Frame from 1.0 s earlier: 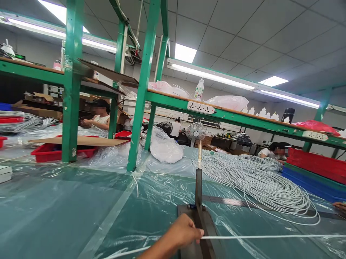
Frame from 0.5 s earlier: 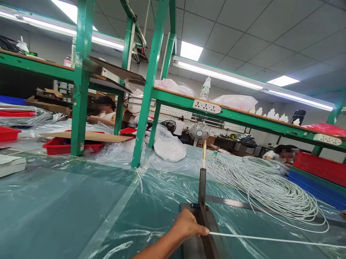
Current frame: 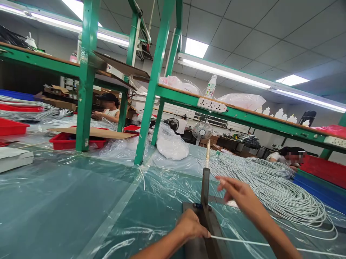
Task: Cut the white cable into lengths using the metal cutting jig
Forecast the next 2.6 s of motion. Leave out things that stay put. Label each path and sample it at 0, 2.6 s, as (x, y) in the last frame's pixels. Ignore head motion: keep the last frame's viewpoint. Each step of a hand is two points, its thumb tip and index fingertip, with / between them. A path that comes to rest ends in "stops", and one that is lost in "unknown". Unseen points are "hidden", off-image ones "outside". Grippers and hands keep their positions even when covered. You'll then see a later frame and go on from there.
right hand: (219, 181)/(212, 181) (220, 145)/(213, 150)

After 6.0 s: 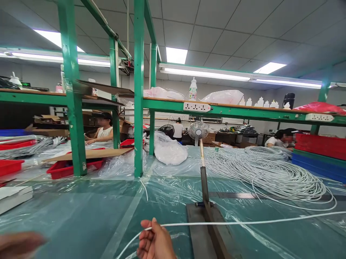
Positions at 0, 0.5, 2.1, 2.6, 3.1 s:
white cable: (161, 225) (216, 232) (219, 229) (219, 230) (206, 220)
metal cutting jig lever with wooden handle: (203, 169) (203, 169) (234, 219) (230, 207) (226, 195)

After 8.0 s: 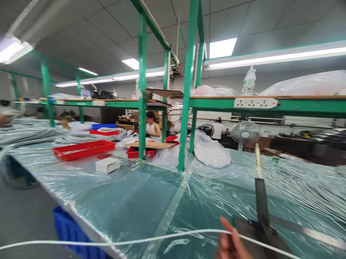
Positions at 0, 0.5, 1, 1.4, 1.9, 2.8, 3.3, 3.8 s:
white cable: hidden (191, 222) outside outside outside outside outside (268, 251)
metal cutting jig lever with wooden handle: (260, 181) (260, 181) (260, 181) (260, 181) (260, 177) hidden hidden (295, 198)

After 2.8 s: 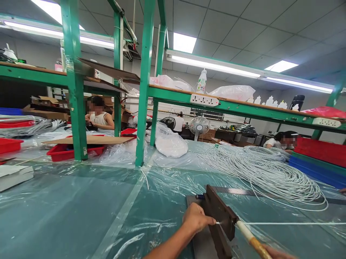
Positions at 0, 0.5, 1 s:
white cable: (217, 223) (215, 222) (206, 220)
left hand: (215, 223)/(203, 222) (212, 222)/(201, 221) (208, 220)/(198, 223)

